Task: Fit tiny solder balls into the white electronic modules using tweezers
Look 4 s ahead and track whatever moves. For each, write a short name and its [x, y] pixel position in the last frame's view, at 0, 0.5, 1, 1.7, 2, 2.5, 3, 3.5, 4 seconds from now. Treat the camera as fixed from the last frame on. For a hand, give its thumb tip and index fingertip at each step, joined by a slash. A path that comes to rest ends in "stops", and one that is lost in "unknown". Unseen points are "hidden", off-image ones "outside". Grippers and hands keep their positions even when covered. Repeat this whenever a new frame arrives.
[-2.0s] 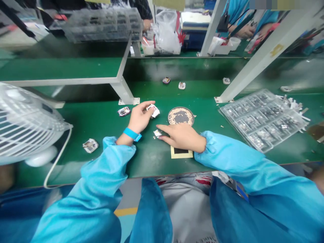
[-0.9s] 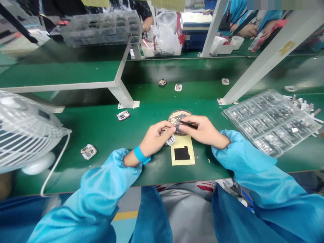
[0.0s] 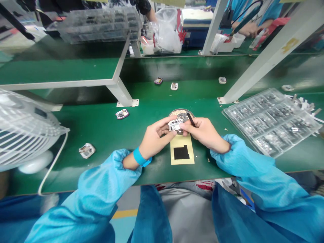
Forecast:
black tweezers: [191, 120] [192, 121] [192, 121] [192, 123] [190, 123] [189, 120] [192, 124] [186, 130] [198, 115]
white electronic module: [176, 126] [176, 125] [178, 125] [177, 126] [177, 126] [178, 128] [177, 129] [176, 130] [168, 106]
left hand: [178, 133]/[178, 117] [178, 131]/[177, 117] [180, 133]/[179, 118] [180, 131]/[178, 119] [179, 131]/[179, 120] [179, 132]/[180, 125] [173, 132]/[178, 123] [173, 132]/[178, 123] [166, 106]/[168, 100]
right hand: [179, 126]/[183, 134] [177, 129]/[184, 122] [178, 129]/[181, 121] [177, 129]/[181, 122] [176, 129]/[179, 121] [174, 129]/[181, 130] [182, 126]/[180, 124] [178, 132]/[176, 129] [190, 114]/[189, 115]

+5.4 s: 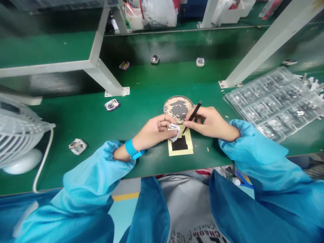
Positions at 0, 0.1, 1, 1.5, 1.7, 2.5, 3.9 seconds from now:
black tweezers: [192, 117] [191, 118] [200, 120] [199, 121] [201, 121] [201, 122] [209, 112]
left hand: [179, 133]/[174, 125] [180, 135]/[174, 127] [177, 131]/[175, 125] [177, 132]/[175, 125] [177, 134]/[176, 125] [180, 130]/[178, 121] [175, 120]/[176, 117]
right hand: [184, 125]/[186, 122] [183, 126]/[185, 123] [187, 128]/[186, 124] [187, 129]/[185, 124] [186, 130]/[186, 124] [187, 130]/[189, 124] [194, 117]/[198, 113]

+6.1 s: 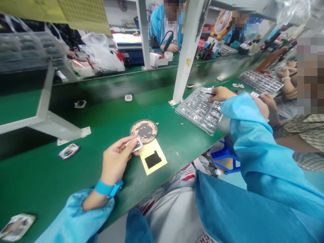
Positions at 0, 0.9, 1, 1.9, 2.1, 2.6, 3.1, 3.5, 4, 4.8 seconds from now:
black tweezers: hidden [148, 129] [148, 129] [149, 128] [149, 129] [147, 131] [144, 129] [146, 136] [145, 137] [154, 120]
white electronic module: [135, 144] [128, 137] [129, 137] [132, 137] [132, 137] [133, 138] [130, 139] [129, 140] [130, 140] [112, 106]
white electronic module: [129, 98] [129, 98] [129, 98] [129, 98] [129, 98] [129, 98] [129, 98] [129, 98] [129, 98] [112, 102]
left hand: [138, 140]/[137, 137] [137, 145]/[134, 129] [138, 145]/[134, 129] [141, 144]/[135, 132] [140, 141]/[137, 132] [141, 142]/[139, 133] [140, 141]/[137, 134] [138, 142]/[136, 135] [136, 144]/[138, 135] [110, 108]/[108, 106]
right hand: [209, 101]/[211, 97] [140, 140]/[142, 139] [140, 139]/[142, 138] [139, 140]/[142, 132] [138, 139]/[142, 133] [134, 143]/[138, 139] [133, 141]/[136, 137] [141, 140]/[138, 138] [141, 141]/[139, 138] [148, 118]/[148, 127]

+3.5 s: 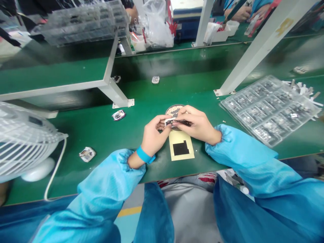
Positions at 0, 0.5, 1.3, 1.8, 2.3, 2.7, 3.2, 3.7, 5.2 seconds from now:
black tweezers: [182, 122] [180, 123] [197, 107] [188, 110] [190, 122] [191, 123] [196, 122] stops
white electronic module: [170, 122] [170, 122] [156, 82] [136, 88] stops
white electronic module: [155, 80] [155, 80] [152, 78] [150, 78] [159, 112] [177, 137] [173, 139] [173, 139] [171, 138]
left hand: [171, 126]/[172, 118] [169, 126]/[173, 118] [152, 84]/[150, 82] [152, 84]/[149, 73] [158, 114]/[161, 102] [177, 137]/[180, 133] [175, 138]/[182, 133] [175, 138]/[182, 133] [173, 137]/[181, 130]
right hand: [176, 125]/[173, 122] [175, 125]/[174, 122] [192, 103]/[187, 113] [179, 114]/[180, 113] [183, 130]/[184, 125] [185, 131]/[187, 127] [187, 132]/[186, 129] [185, 134]/[184, 132] [187, 133]/[186, 130]

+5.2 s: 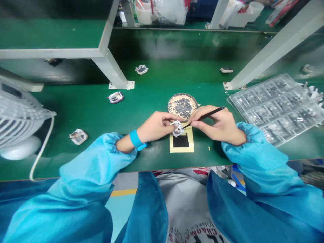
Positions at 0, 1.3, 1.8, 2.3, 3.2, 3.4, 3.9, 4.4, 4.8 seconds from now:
black tweezers: [204, 117] [223, 108] outside [296, 121] [195, 112] [207, 104] [205, 104] [198, 110] [198, 109]
white electronic module: [177, 128] [180, 123] [180, 127] [178, 127] [177, 127] [172, 116] [174, 110] [177, 111] [177, 111]
left hand: [175, 128]/[183, 122] [181, 118]/[182, 114] [190, 126]/[183, 123] [186, 121]/[180, 121] [185, 118]/[178, 121] [175, 107]/[177, 110] [179, 116]/[176, 105] [178, 121]/[178, 102] [180, 120]/[178, 103]
right hand: [192, 126]/[192, 122] [225, 104]/[214, 111] [302, 119]/[311, 120] unknown

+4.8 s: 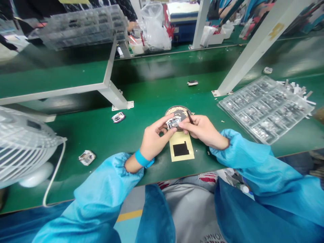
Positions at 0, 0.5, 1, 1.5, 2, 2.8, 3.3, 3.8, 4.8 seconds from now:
left hand: [176, 130]/[173, 115] [176, 129]/[173, 115] [177, 130]/[174, 116] [179, 131]/[176, 118] [177, 129]/[175, 117] [180, 131]/[177, 121] [178, 129]/[173, 118] [178, 128]/[178, 121] [176, 129]/[178, 123]
right hand: [178, 124]/[181, 129] [178, 124]/[183, 130] [178, 126]/[184, 122] [177, 125]/[179, 121] [180, 130]/[178, 121] [177, 128]/[178, 122] [175, 128]/[175, 121] [174, 125]/[178, 125] [182, 127]/[180, 121]

